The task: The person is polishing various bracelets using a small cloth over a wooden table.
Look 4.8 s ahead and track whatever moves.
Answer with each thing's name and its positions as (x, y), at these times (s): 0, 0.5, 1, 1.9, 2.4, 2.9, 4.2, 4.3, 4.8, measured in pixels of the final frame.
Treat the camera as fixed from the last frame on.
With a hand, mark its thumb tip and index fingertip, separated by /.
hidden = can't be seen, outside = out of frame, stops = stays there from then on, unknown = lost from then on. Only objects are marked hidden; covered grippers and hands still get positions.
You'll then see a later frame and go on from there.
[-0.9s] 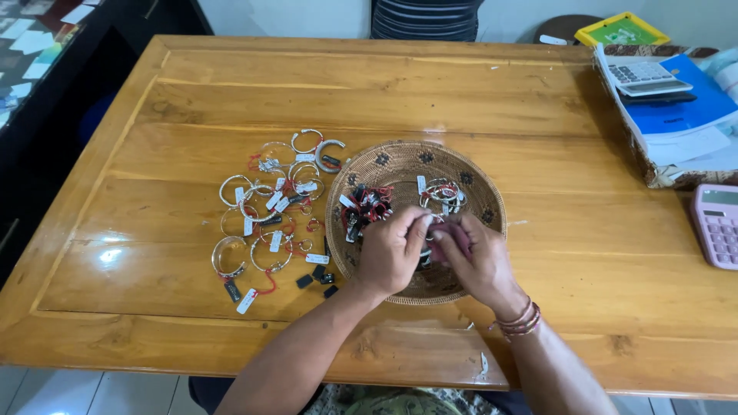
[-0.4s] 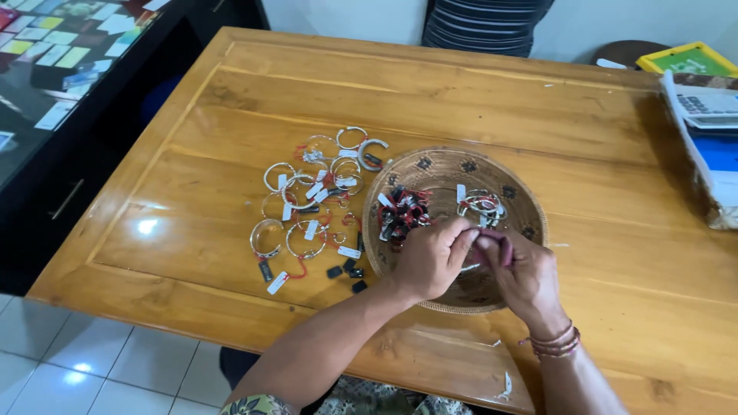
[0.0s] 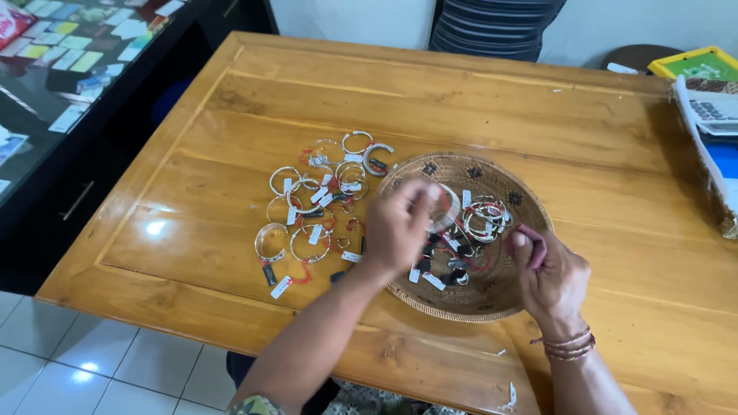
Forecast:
maroon polishing cloth: (530, 246) (508, 247) (540, 227) (525, 242) (507, 242) (525, 247) (518, 251) (521, 250) (533, 248)
silver bangle bracelet: (441, 207) (359, 136) stops
small silver ring with red string and tag: hidden hidden hidden hidden hidden (476, 241) (488, 248) (491, 246) (496, 245)
left hand: (434, 189)/(440, 195) (356, 125)/(355, 128) (356, 145)/(352, 138) (478, 206)/(470, 190) (468, 258)/(466, 257) (480, 242)/(471, 236) (494, 247)/(493, 235) (492, 243)/(490, 232) (477, 262)/(481, 248)
right hand: (520, 235)/(520, 248) (495, 237)/(505, 228) (526, 226)/(517, 217) (520, 237)/(517, 225) (516, 237)/(516, 228) (542, 237)/(529, 233) (497, 250)/(497, 239) (498, 249)/(499, 238) (509, 245)/(511, 237)

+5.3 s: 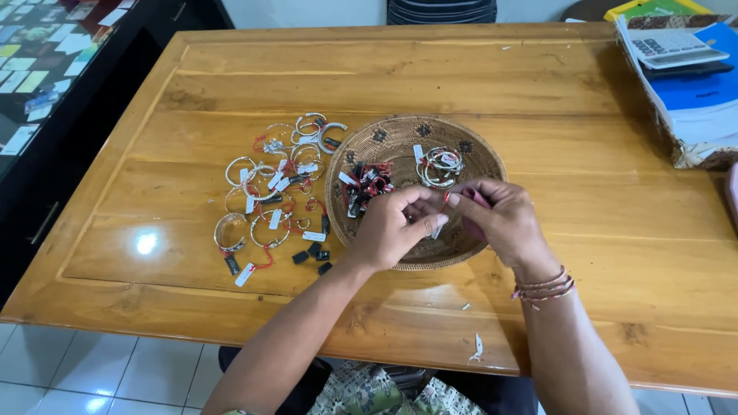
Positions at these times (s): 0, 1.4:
maroon polishing cloth: (475, 211) (452, 227)
small silver ring with red string and tag: (443, 202) (413, 202)
left hand: (444, 223)/(443, 206) (410, 204)/(412, 209)

